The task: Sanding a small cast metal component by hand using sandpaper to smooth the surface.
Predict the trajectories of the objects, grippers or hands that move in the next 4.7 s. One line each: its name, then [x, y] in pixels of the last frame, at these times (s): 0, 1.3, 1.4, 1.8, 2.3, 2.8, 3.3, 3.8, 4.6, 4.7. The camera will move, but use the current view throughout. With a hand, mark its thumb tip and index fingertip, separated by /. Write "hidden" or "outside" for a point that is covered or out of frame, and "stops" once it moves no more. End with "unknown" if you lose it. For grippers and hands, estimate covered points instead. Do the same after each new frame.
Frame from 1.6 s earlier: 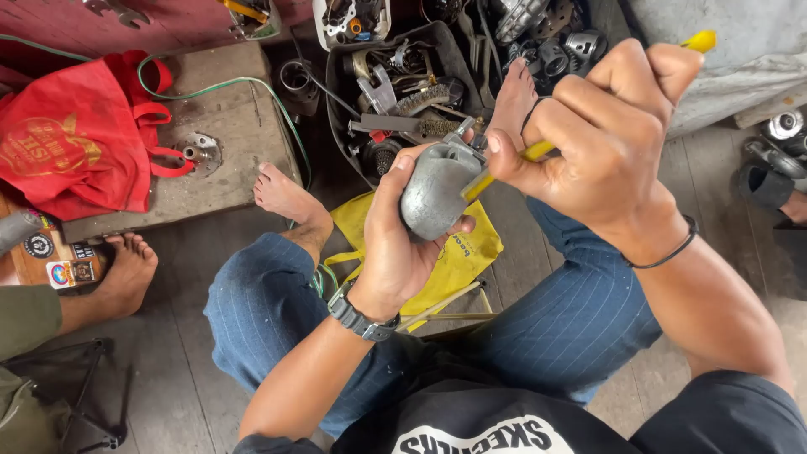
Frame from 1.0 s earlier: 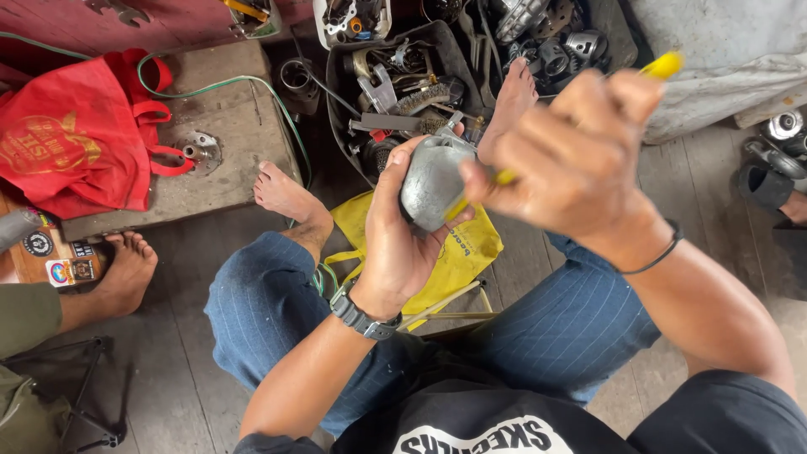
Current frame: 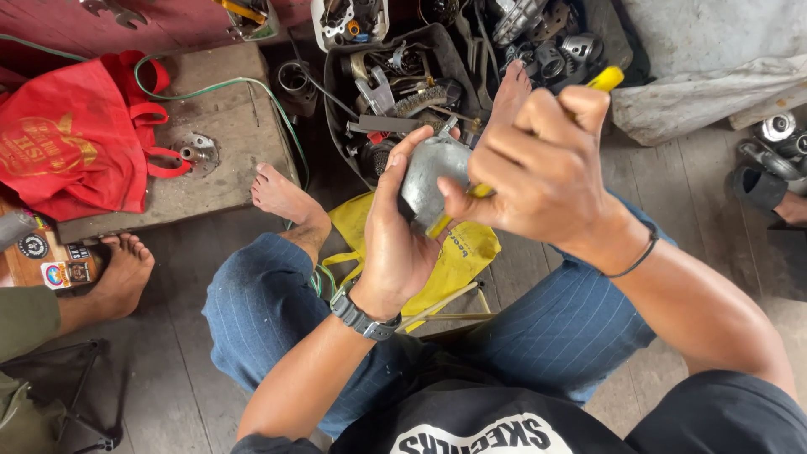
gray cast metal housing: [434, 179] [444, 187] [441, 188] [441, 187] [446, 189] [443, 183] [450, 187] [444, 180] [450, 188] [445, 184]
yellow-handled wire brush: [522, 156] [561, 124] [535, 157] [532, 159] [570, 112] [534, 158] [568, 117] [528, 152] [564, 124] [538, 147]
left hand: [402, 156]/[428, 128] [416, 164]/[445, 142] [418, 165]/[443, 141] [419, 163]/[446, 141] [419, 162]/[444, 137] [425, 166]/[448, 142] stops
right hand: [437, 184]/[501, 179] [482, 141]/[525, 153] [453, 181]/[513, 185] [448, 182]/[508, 191] [482, 113]/[539, 142] [440, 179]/[502, 183] [473, 132]/[538, 151] [441, 173]/[499, 179] [470, 144]/[524, 153] [449, 166]/[508, 171]

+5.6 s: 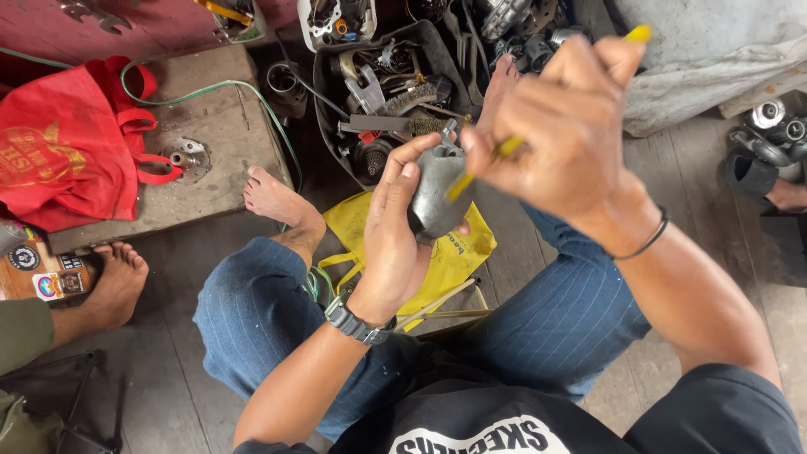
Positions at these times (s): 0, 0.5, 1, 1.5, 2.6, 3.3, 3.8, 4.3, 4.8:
yellow-handled wire brush: [546, 116] [518, 153] [557, 111] [540, 144] [534, 154] [536, 157] [575, 113] [543, 157] [567, 115]
right hand: [469, 129]/[516, 147] [434, 178]/[492, 182] [475, 118]/[532, 142] [455, 170]/[507, 172] [452, 185]/[507, 187] [454, 188]/[508, 187] [493, 128]/[551, 150] [462, 185]/[515, 185] [492, 114]/[551, 149]

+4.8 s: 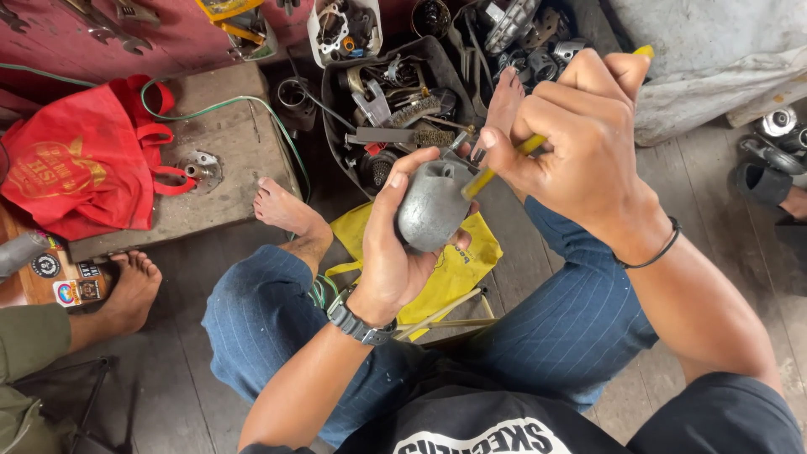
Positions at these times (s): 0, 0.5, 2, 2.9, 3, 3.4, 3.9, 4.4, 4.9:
gray cast metal housing: [435, 202] [433, 186] [473, 176] [458, 163] [458, 161] [458, 165] [457, 170] [453, 182] [450, 183]
yellow-handled wire brush: [555, 124] [539, 151] [585, 136] [542, 172] [531, 187] [539, 179] [534, 197] [521, 207] [532, 189]
left hand: [404, 177]/[438, 157] [428, 197]/[432, 153] [506, 217]/[494, 159] [485, 199]/[473, 138] [485, 201]/[469, 142] [484, 203]/[472, 146] [435, 125]/[479, 128] [448, 140]/[481, 156] [443, 136]/[482, 146]
right hand: [482, 124]/[542, 156] [511, 150]/[513, 151] [547, 140]/[534, 114] [511, 165]/[511, 160] [502, 184]/[497, 180] [514, 169]/[511, 163] [500, 192]/[499, 184] [480, 208]/[482, 208] [506, 179]/[503, 178]

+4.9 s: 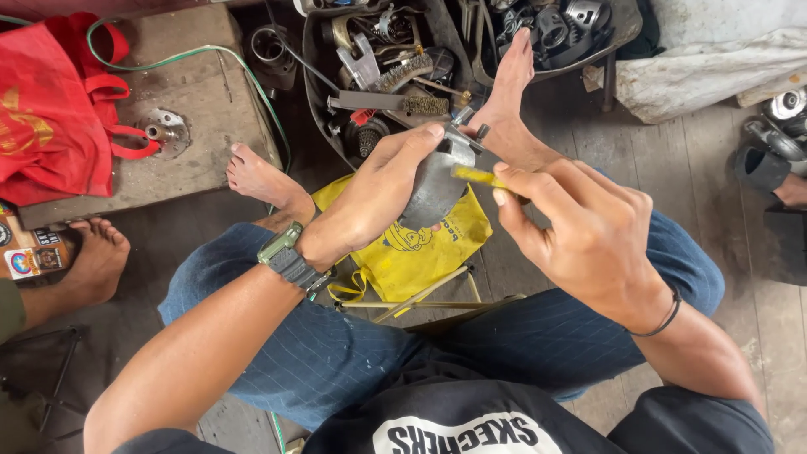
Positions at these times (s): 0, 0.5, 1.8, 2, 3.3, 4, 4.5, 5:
yellow-handled wire brush: [536, 194] [513, 231] [525, 231] [540, 209] [543, 216] [534, 220] stops
left hand: [435, 124]/[480, 135] [443, 134]/[478, 152] [445, 144]/[481, 152] [447, 143]/[483, 153] [447, 143]/[485, 150] [447, 147]/[483, 152] [442, 141]/[482, 147] [447, 145]/[485, 155]
right hand: [506, 180]/[503, 178] [461, 226]/[467, 223] [476, 223]/[483, 220] [493, 202]/[510, 197] [495, 203]/[508, 206] [479, 219]/[496, 214] [475, 221]/[491, 215] [481, 216]/[495, 212]

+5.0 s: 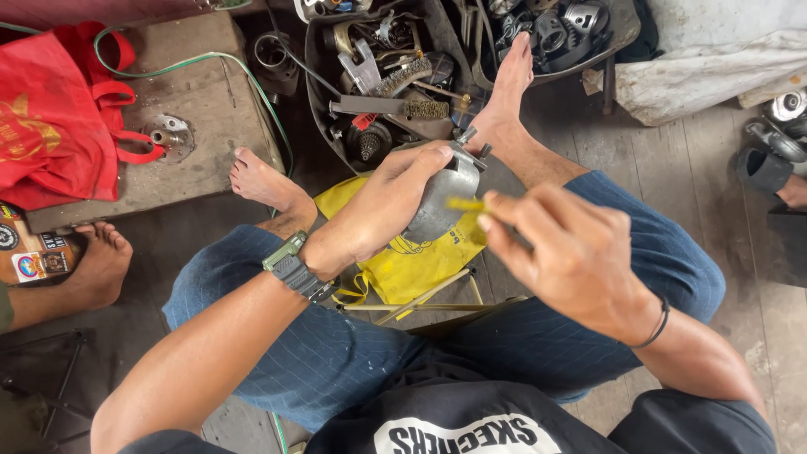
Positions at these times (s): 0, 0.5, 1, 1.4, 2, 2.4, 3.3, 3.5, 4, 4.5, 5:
yellow-handled wire brush: [531, 219] [529, 222] [528, 232] [517, 239] [520, 235] [520, 237] [529, 232] [535, 219] [523, 239] [541, 214] [522, 242]
left hand: [446, 145]/[484, 155] [443, 143]/[475, 159] [444, 141]/[476, 165] [441, 142]/[481, 147] [444, 142]/[473, 165] [444, 144]/[462, 176] [445, 146]/[480, 161] [446, 143]/[478, 162] [446, 147]/[483, 161] [448, 145]/[488, 153] [448, 149]/[486, 153]
right hand: [480, 215]/[495, 211] [475, 218]/[489, 213] [471, 229]/[487, 225] [466, 233]/[477, 229] [468, 228]/[482, 223] [473, 230]/[479, 227] [471, 229]/[487, 224] [485, 210]/[496, 205] [469, 235]/[481, 231] [498, 200]/[508, 199] [472, 236]/[478, 230]

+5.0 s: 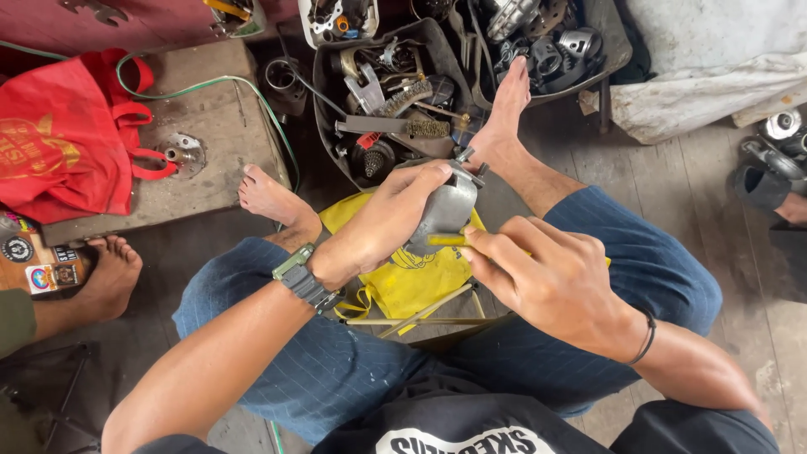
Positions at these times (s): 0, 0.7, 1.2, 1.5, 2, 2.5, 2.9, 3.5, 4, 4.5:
yellow-handled wire brush: [517, 250] [522, 246] [534, 229] [534, 229] [526, 247] [536, 225] [534, 225] [527, 237] [531, 233] [520, 247]
left hand: [447, 163]/[483, 167] [447, 165]/[483, 169] [446, 164]/[477, 183] [444, 162]/[472, 182] [449, 166]/[484, 180] [448, 165]/[480, 178] [446, 165]/[482, 174] [442, 162]/[476, 173] [445, 166]/[481, 177] [444, 164]/[478, 171]
right hand: [470, 245]/[476, 239] [474, 240]/[482, 236] [488, 220]/[500, 220] [487, 221]/[501, 221] [478, 241]/[486, 240] [490, 218]/[504, 214] [494, 219]/[502, 213] [480, 233]/[491, 229] [482, 234]/[494, 226] [468, 246]/[480, 241]

